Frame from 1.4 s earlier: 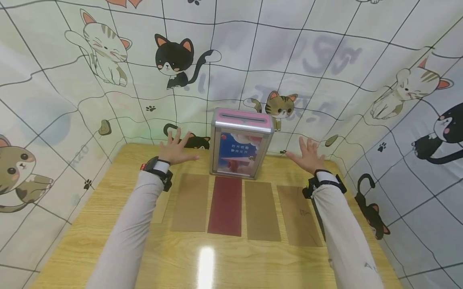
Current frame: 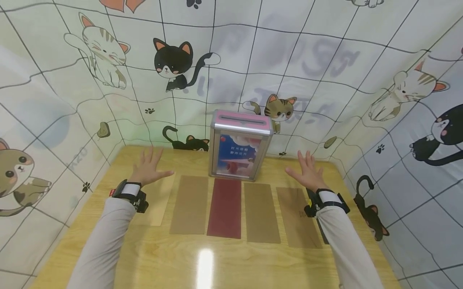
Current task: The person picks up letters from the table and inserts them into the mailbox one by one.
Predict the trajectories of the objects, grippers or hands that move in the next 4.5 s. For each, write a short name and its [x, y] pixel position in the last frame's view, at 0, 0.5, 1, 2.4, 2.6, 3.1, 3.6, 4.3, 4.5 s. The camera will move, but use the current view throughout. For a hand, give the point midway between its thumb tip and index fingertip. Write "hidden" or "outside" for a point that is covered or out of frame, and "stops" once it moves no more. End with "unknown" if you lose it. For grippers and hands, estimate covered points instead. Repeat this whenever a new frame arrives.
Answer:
pale yellow envelope: [155, 200] [155, 200] [155, 200] [155, 200] [155, 200] [155, 200] [155, 200] [161, 182] [161, 182]
left hand: [169, 159] [165, 168] [161, 177] [162, 193] [161, 194] [160, 195] [165, 197] [163, 197] [161, 196]

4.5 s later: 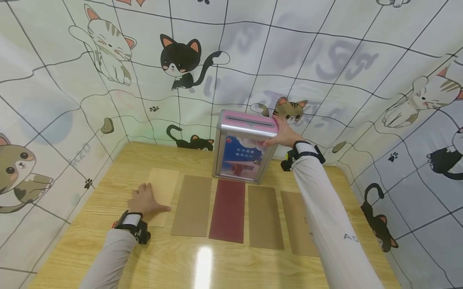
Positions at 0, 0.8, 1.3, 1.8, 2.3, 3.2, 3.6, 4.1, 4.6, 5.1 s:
pale yellow envelope: [159, 197] [155, 197] [157, 192] [169, 184] [182, 187] [206, 189] [213, 184] [226, 174] [237, 163] [243, 149]
left hand: [162, 196] [144, 194] [143, 192] [155, 186] [173, 189] [195, 185] [202, 180] [215, 169] [226, 157] [231, 144]

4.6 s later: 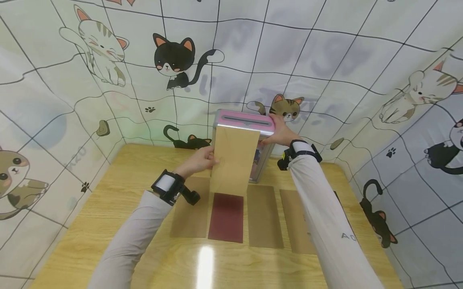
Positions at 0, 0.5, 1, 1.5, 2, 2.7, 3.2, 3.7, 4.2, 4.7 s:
pale yellow envelope: [234, 162] [240, 148] [244, 134] [245, 124] [246, 109] [252, 89] [254, 83] [254, 86] [253, 94] [252, 102]
left hand: [223, 156] [228, 143] [232, 125] [234, 119] [235, 104] [238, 87] [239, 81] [241, 83] [240, 90] [240, 100]

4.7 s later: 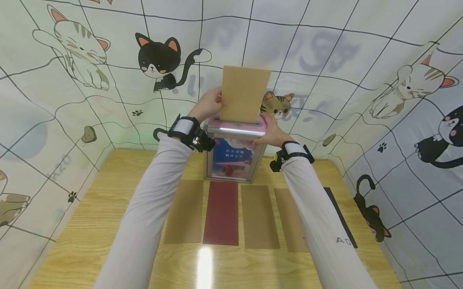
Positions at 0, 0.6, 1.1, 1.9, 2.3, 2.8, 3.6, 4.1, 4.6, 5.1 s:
pale yellow envelope: [242, 102] [242, 110] [241, 111] hidden hidden hidden hidden hidden hidden hidden
left hand: [229, 100] [227, 110] [226, 113] unknown

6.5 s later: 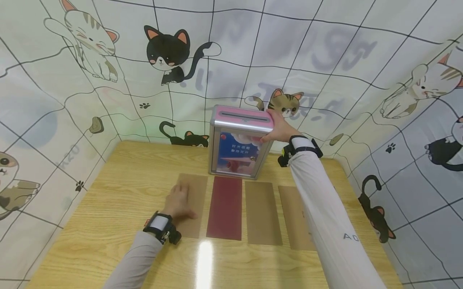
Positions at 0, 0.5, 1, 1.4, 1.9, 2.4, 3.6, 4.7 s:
brown kraft envelope: [190, 205] [188, 205] [188, 206] [189, 207] [197, 204] [211, 207] [231, 184] [241, 149]
left hand: [194, 200] [183, 195] [178, 194] [180, 195] [182, 193] [195, 195] [217, 171] [225, 138]

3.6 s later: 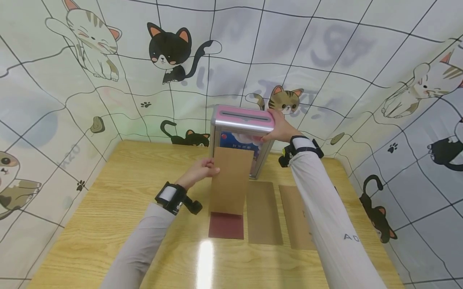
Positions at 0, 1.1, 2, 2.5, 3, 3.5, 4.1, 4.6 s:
brown kraft envelope: [231, 182] [240, 148] [246, 114] [252, 93] [254, 81] [256, 79] [253, 86] [251, 97]
left hand: [218, 169] [226, 137] [233, 101] [239, 80] [239, 68] [242, 66] [240, 73] [239, 85]

